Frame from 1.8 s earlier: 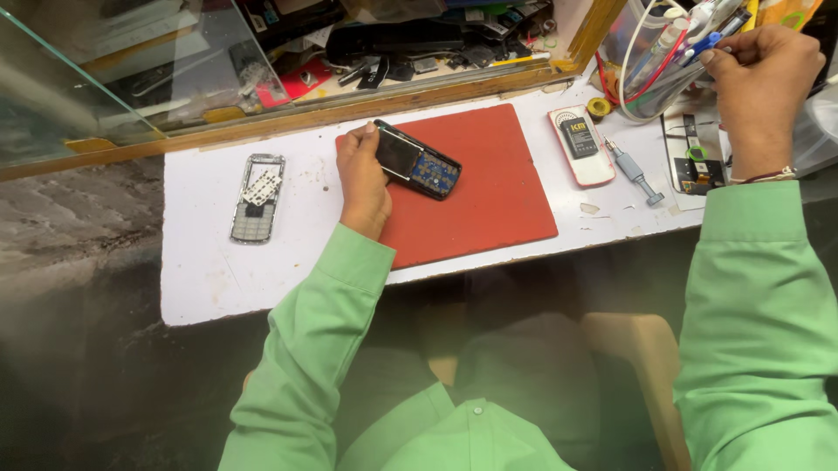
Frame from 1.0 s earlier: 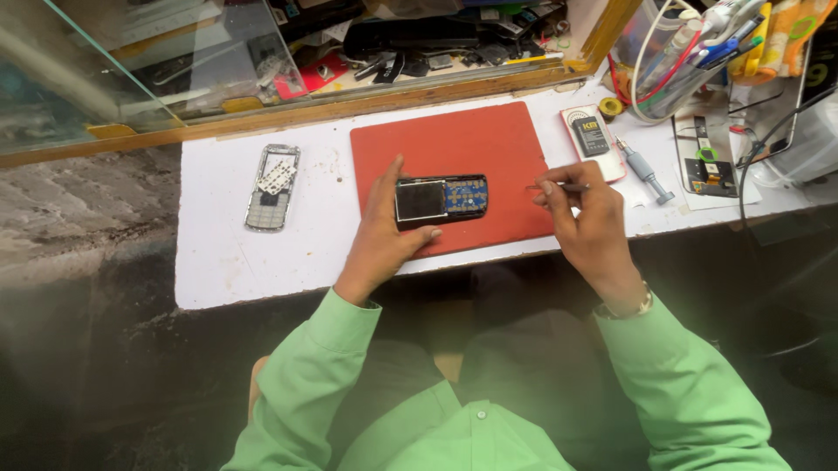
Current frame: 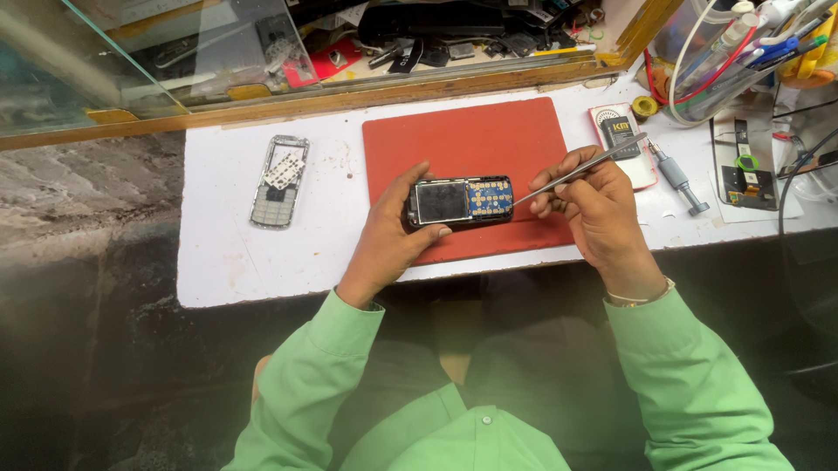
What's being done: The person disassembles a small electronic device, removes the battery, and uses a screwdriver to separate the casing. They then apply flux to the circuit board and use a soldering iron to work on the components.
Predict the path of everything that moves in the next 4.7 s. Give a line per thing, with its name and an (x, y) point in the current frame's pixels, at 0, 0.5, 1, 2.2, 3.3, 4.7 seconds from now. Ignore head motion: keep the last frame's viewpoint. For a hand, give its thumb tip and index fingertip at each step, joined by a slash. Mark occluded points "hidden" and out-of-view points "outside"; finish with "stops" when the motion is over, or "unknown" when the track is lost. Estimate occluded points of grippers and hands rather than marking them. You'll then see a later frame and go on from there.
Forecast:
phone circuit board with screen: (463, 201) (492, 159) (545, 142) (682, 163) (703, 162) (607, 141)
black phone housing: (460, 203) (489, 160) (543, 142) (682, 165) (702, 162) (606, 142)
metal tweezers: (580, 170) (611, 125) (675, 105) outside (815, 135) (635, 176)
left hand: (447, 233)/(428, 164) (471, 185)/(465, 120) (530, 163)/(517, 100) unknown
right hand: (561, 183)/(564, 168) (587, 141)/(591, 125) (645, 117)/(647, 105) (816, 148)/(824, 131) (780, 145)/(787, 127) (616, 167)/(648, 153)

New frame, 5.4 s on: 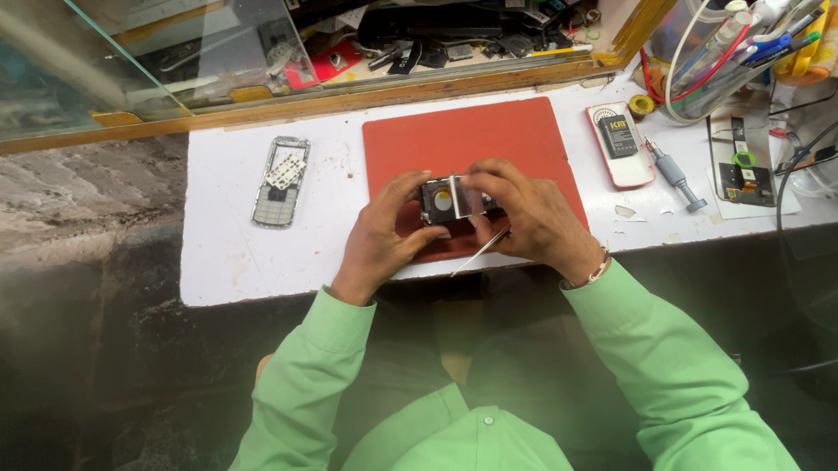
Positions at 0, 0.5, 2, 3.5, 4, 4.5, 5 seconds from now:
phone circuit board with screen: (461, 198) (489, 189) (515, 170) (511, 172) (515, 173) stops
black phone housing: (462, 199) (486, 191) (512, 172) (510, 173) (513, 172) stops
metal tweezers: (487, 246) (551, 231) (666, 157) (623, 127) (597, 140) (600, 137) (571, 111)
left hand: (445, 235)/(424, 171) (459, 223)/(443, 168) (488, 200)/(477, 145) (484, 198)/(477, 147) (487, 199)/(483, 147) (487, 199)/(485, 149) (486, 201)/(491, 153)
right hand: (474, 217)/(472, 182) (534, 208)/(527, 179) (660, 126)/(607, 150) (600, 152)/(598, 142) (570, 148)/(578, 131) (562, 149)/(572, 133) (552, 139)/(549, 134)

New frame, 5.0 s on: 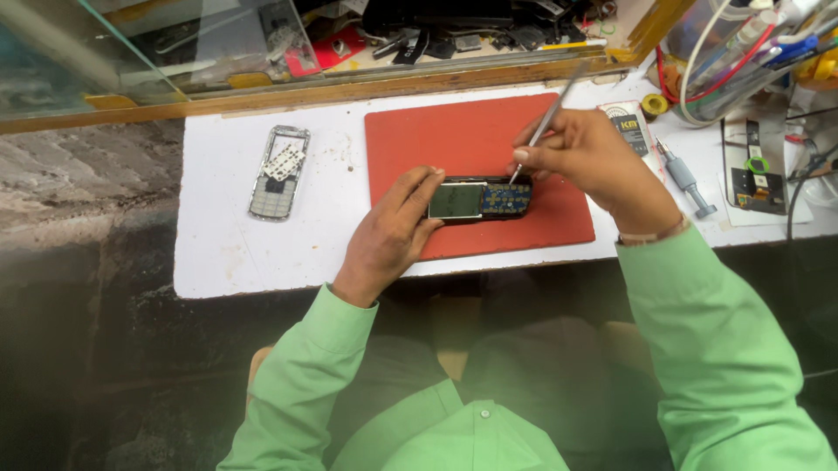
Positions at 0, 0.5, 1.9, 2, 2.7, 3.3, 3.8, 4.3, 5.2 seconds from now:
phone circuit board with screen: (479, 199) (474, 198) (470, 164) (464, 157) (457, 155) (470, 160) (474, 158) (474, 161) (463, 154)
black phone housing: (477, 198) (472, 198) (464, 154) (461, 153) (456, 152) (469, 156) (473, 154) (474, 156) (461, 151)
metal tweezers: (546, 120) (561, 142) (569, 171) (568, 171) (573, 164) (591, 104) (567, 101) (544, 35) (573, 105)
left hand: (440, 226)/(442, 171) (436, 225)/(425, 163) (438, 120)/(484, 91) (430, 109)/(479, 87) (414, 93)/(469, 104) (429, 95)/(493, 109) (436, 92)/(501, 111) (438, 91)/(500, 119) (430, 89)/(486, 108)
right hand: (522, 154)/(520, 147) (531, 162)/(527, 149) (540, 170)/(537, 154) (540, 171)/(536, 154) (568, 163)/(557, 152) (568, 105)/(567, 85) (542, 106)/(546, 83) (520, 64)/(516, 53) (547, 102)/(551, 88)

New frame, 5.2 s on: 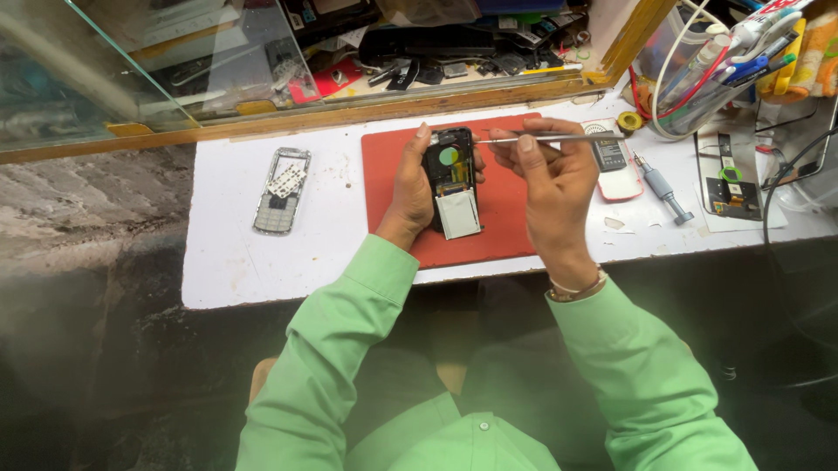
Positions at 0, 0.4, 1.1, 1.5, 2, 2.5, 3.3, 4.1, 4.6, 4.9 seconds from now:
phone circuit board with screen: (453, 183) (449, 180) (440, 180) (439, 183) (442, 189) (442, 194) (439, 181) stops
metal tweezers: (550, 139) (526, 161) (504, 155) (521, 148) (524, 146) (514, 142) (521, 173) (510, 151) (613, 207) (551, 199)
left hand: (421, 125)/(474, 140) (407, 124)/(455, 129) (390, 127)/(432, 123) (393, 128)/(439, 130) (398, 128)/(445, 137) (408, 130)/(466, 148) (393, 130)/(440, 130) (393, 126)/(436, 124) (397, 127)/(442, 125) (403, 123)/(450, 123)
right hand: (526, 136)/(529, 123) (501, 155)/(507, 141) (477, 151)/(471, 135) (501, 146)/(489, 135) (499, 148)/(487, 139) (502, 144)/(484, 146) (496, 168)/(488, 152) (504, 151)/(488, 147) (581, 195)/(612, 152) (527, 187)/(527, 165)

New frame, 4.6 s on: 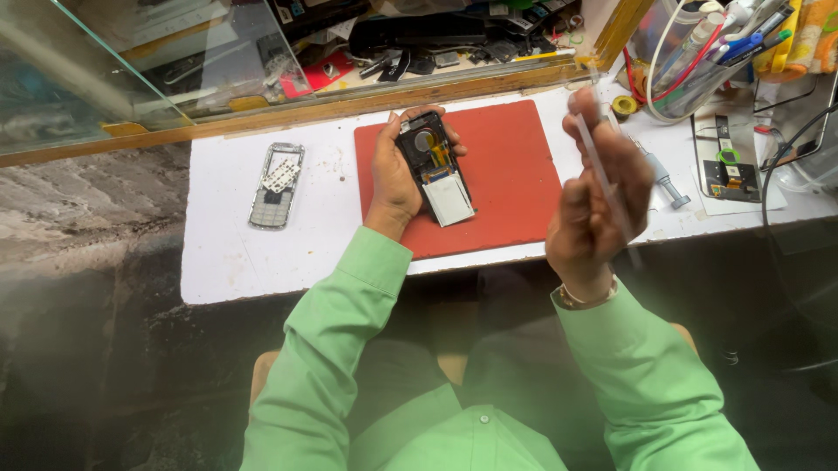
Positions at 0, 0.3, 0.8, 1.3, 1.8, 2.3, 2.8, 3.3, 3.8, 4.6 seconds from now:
phone circuit board with screen: (437, 170) (440, 170) (446, 169) (449, 175) (455, 172) (464, 174) (489, 168) (492, 170) (488, 179) (497, 177)
black phone housing: (436, 169) (437, 168) (441, 169) (444, 173) (447, 173) (451, 175) (443, 155) (434, 151) (443, 156) (441, 154)
metal tweezers: (606, 187) (547, 183) (564, 174) (562, 173) (507, 154) (510, 156) (530, 156) (526, 173) stops
left hand: (393, 117)/(438, 114) (399, 113)/(446, 111) (407, 114)/(446, 110) (457, 141)/(455, 112) (428, 133)/(457, 117) (440, 140)/(460, 113) (409, 121)/(443, 108) (396, 128)/(434, 96) (421, 156)/(440, 94) (429, 158)/(440, 95)
right hand: (574, 177)/(604, 132) (523, 172)/(522, 149) (536, 165)/(540, 144) (549, 166)/(530, 183) (490, 157)/(484, 166) (471, 176)/(479, 175) (499, 169)/(502, 168) (503, 176)/(497, 174) (496, 179)/(487, 178) (502, 179)/(497, 175)

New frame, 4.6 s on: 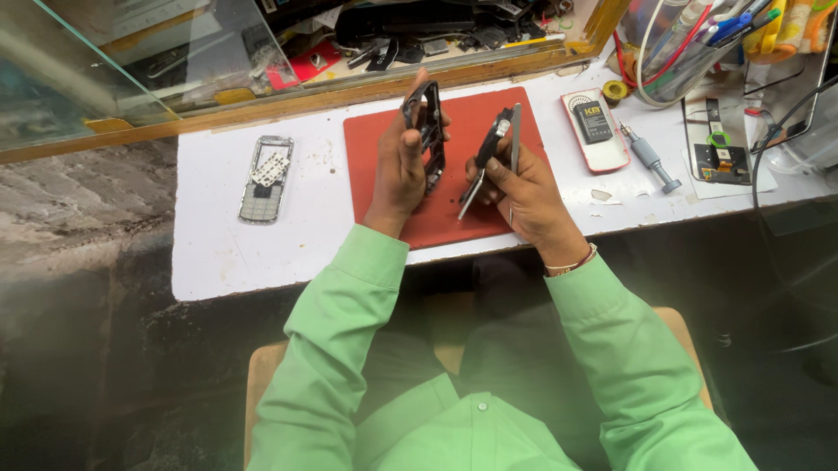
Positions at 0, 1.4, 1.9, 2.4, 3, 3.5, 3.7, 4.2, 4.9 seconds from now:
phone circuit board with screen: (486, 160) (480, 144) (378, 176) (356, 195) (360, 199) (364, 201) (363, 202) (365, 195) (354, 189)
metal tweezers: (513, 154) (530, 156) (435, 166) (409, 180) (415, 188) (418, 187) (417, 188) (419, 188) (404, 205)
silver phone front cover with keypad: (266, 179) (258, 184) (256, 189) (267, 191) (250, 200) (252, 211) (244, 216) (228, 195) (219, 199)
white dotted keypad membrane: (271, 169) (247, 183) (240, 188) (251, 191) (251, 201) (252, 212) (243, 217) (231, 198) (218, 197)
left hand: (414, 139)/(425, 75) (280, 202)/(261, 186) (281, 205)/(253, 193) (292, 212)/(262, 191) (276, 209)/(247, 194) (280, 217)/(237, 213) (274, 221)/(229, 218) (275, 194)/(241, 185) (363, 183)/(373, 171)
right hand: (491, 161)/(486, 157) (498, 149)/(493, 139) (398, 177)/(392, 172) (371, 194)/(366, 189) (377, 199)/(372, 193) (381, 200)/(375, 192) (379, 200)/(375, 192) (384, 194)/(377, 188) (376, 222)/(370, 191)

